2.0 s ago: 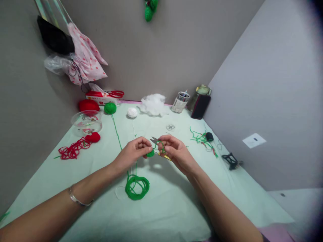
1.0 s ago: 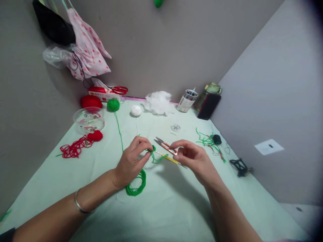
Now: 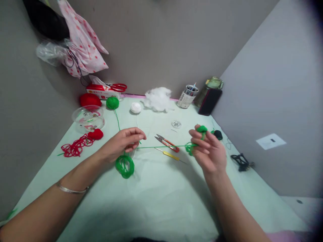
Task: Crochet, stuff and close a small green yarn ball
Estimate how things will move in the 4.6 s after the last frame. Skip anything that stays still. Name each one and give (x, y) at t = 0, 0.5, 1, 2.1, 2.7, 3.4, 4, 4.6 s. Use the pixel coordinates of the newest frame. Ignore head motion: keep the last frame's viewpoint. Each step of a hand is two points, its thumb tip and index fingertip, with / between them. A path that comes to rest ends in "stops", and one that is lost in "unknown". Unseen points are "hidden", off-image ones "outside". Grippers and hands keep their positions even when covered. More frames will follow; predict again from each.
small green crocheted ball: (202, 130) (218, 127) (159, 160) (157, 159) (154, 155) (159, 157) stops
tuft of white stuffing: hidden hidden hidden hidden hidden hidden (153, 88) (149, 101)
coil of green yarn: (125, 165) (119, 151) stops
left hand: (146, 136)/(145, 139) (132, 134)/(133, 137) (159, 163)/(165, 157) (157, 156)/(157, 153) (153, 154)/(154, 157) (156, 93)/(155, 92) (154, 79)/(154, 79) (148, 96)/(147, 96)
right hand: (204, 130)/(200, 127) (220, 121)/(219, 127) (160, 155)/(164, 152) (159, 155)/(164, 162) (159, 159)/(159, 165) unknown

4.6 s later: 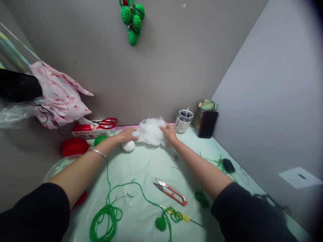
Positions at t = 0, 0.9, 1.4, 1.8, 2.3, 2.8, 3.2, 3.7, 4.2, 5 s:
small green crocheted ball: (160, 224) (160, 224) (160, 224) (160, 224) (164, 216) (168, 212) (163, 202) (168, 209) (158, 196) (168, 211)
tuft of white stuffing: (142, 133) (140, 131) (127, 131) (119, 210) (147, 207) (155, 215) (152, 210) (156, 222) (145, 203) (156, 228)
left hand: (140, 129)/(139, 127) (140, 124)/(140, 122) (131, 125)/(131, 124) (135, 182)/(138, 180) (160, 209)/(160, 212) (172, 222)/(168, 215) (163, 207)/(165, 202) (159, 209)/(168, 201) (161, 198)/(161, 193) (165, 216)/(177, 212)
right hand: (157, 126)/(159, 123) (143, 137)/(144, 132) (140, 133)/(141, 129) (169, 175)/(165, 177) (168, 211)/(165, 217) (174, 205)/(172, 205) (180, 204)/(182, 212) (174, 212)/(171, 199) (173, 216)/(172, 217) (175, 220)/(169, 222)

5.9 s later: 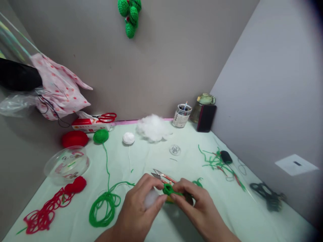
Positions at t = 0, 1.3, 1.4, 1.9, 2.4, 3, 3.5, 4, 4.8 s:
small green crocheted ball: (168, 190) (166, 191) (166, 191) (175, 230) (173, 201) (173, 193) (171, 190) (167, 194) (160, 193)
tuft of white stuffing: (151, 198) (153, 196) (152, 196) (151, 203) (166, 210) (165, 204) (162, 201) (159, 202) (153, 204)
left hand: (162, 193)/(166, 192) (166, 194)/(161, 193) (166, 194)/(162, 193) (149, 170)/(160, 171) (176, 208)/(176, 190) (174, 201)/(166, 189) (167, 199)/(166, 192) (161, 199)/(163, 197) (157, 195)/(154, 194)
right hand: (171, 192)/(172, 199) (170, 195)/(169, 197) (170, 196)/(169, 199) (172, 221)/(177, 232) (174, 199)/(175, 205) (172, 195)/(172, 206) (175, 195)/(175, 210) (173, 202)/(174, 214) (165, 201)/(167, 215)

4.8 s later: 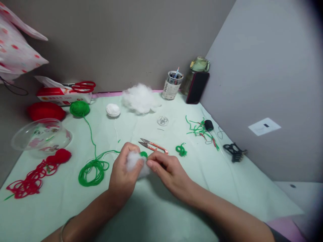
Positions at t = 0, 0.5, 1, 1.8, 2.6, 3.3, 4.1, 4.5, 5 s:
small green crocheted ball: (144, 155) (153, 150) (151, 154) (156, 151) (152, 155) (157, 161) (151, 152) (146, 156) (155, 152)
tuft of white stuffing: (137, 164) (148, 165) (149, 174) (152, 171) (155, 178) (148, 172) (147, 175) (142, 173) (154, 177)
left hand: (141, 157)/(138, 156) (149, 154)/(150, 151) (151, 157)/(147, 155) (146, 149)/(152, 152) (153, 160)/(147, 159) (151, 154)/(143, 152) (154, 157)/(149, 150) (147, 157)/(145, 158) (154, 155)/(153, 154)
right hand: (148, 161)/(150, 171) (152, 155)/(159, 163) (152, 159)/(158, 169) (154, 155)/(164, 164) (155, 160)/(163, 165) (157, 156)/(161, 165) (159, 157)/(153, 160) (152, 165)/(152, 170) (156, 157)/(163, 162)

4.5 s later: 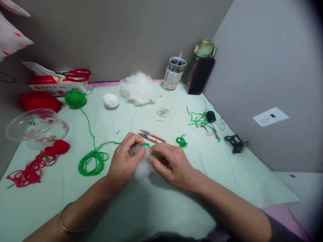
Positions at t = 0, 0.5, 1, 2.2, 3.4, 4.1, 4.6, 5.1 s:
small green crocheted ball: (145, 147) (155, 143) (144, 148) (146, 147) (154, 144) (145, 150) (148, 147) (151, 145)
tuft of white stuffing: (142, 163) (154, 168) (146, 176) (148, 170) (157, 166) (150, 171) (149, 167) (160, 168)
left hand: (147, 148)/(145, 148) (154, 146)/(153, 144) (147, 151)/(141, 149) (147, 146)/(142, 146) (148, 139)/(151, 147) (150, 150)/(141, 151) (150, 148)/(144, 149) (153, 149)/(148, 151)
right hand: (151, 155)/(152, 161) (156, 148)/(163, 153) (149, 158)/(152, 162) (160, 149)/(165, 150) (156, 147)/(166, 158) (149, 158)/(161, 165) (154, 156)/(159, 163) (153, 149)/(162, 155)

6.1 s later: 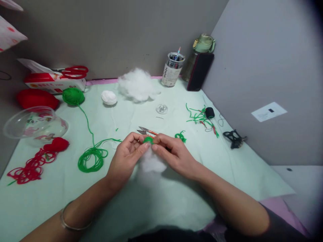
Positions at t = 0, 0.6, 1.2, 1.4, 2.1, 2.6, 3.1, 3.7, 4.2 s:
small green crocheted ball: (148, 141) (151, 140) (144, 146) (145, 143) (146, 141) (149, 142) (144, 145) (144, 142) (148, 144)
tuft of white stuffing: (151, 163) (144, 167) (142, 173) (142, 168) (147, 166) (156, 166) (145, 170) (142, 166) (146, 167)
right hand: (152, 147)/(158, 154) (154, 145)/(162, 151) (150, 159)/(158, 162) (149, 154)/(158, 158) (150, 153)/(151, 159) (152, 152)/(160, 156) (150, 155)/(149, 160) (151, 144)/(155, 143) (152, 147)/(164, 154)

